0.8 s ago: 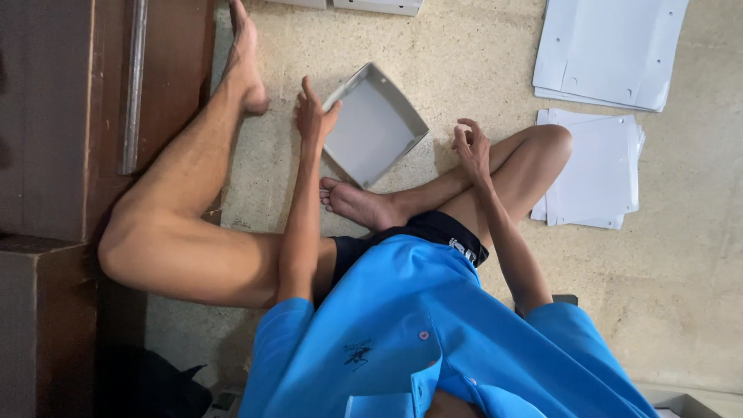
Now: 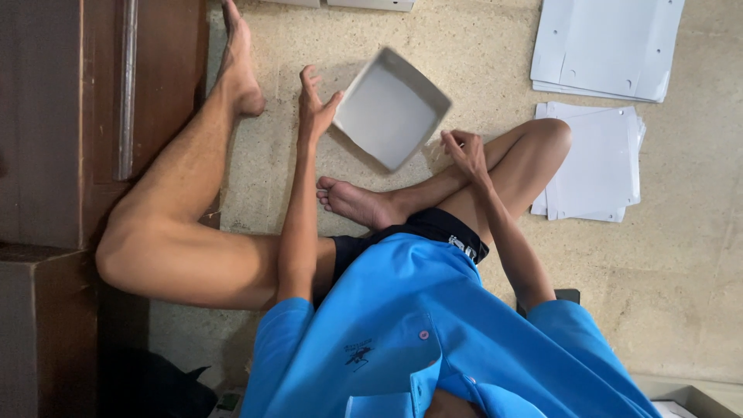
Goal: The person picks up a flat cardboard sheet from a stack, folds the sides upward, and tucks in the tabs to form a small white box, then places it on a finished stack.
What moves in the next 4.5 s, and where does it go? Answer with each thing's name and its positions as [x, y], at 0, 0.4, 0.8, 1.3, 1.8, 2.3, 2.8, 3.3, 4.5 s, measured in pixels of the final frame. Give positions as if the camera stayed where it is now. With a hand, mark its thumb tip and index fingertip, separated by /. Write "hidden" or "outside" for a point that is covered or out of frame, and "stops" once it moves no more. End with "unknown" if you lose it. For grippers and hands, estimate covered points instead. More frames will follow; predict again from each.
open folded white cardboard box with grey interior: [391, 109] [393, 100] [390, 105] [401, 98] outside outside outside stops
left hand: [341, 91]/[311, 68] [353, 110]/[331, 105] [355, 122]/[332, 101] [363, 121]/[353, 86] outside outside [365, 65]/[359, 42] [425, 85]/[422, 64] [602, 139]/[615, 112]
right hand: [443, 131]/[442, 144] [449, 127]/[458, 110] [438, 133]/[442, 127] [444, 130]/[444, 124] outside outside [412, 100]/[421, 95] [474, 98]/[474, 100] [600, 200]/[617, 214]

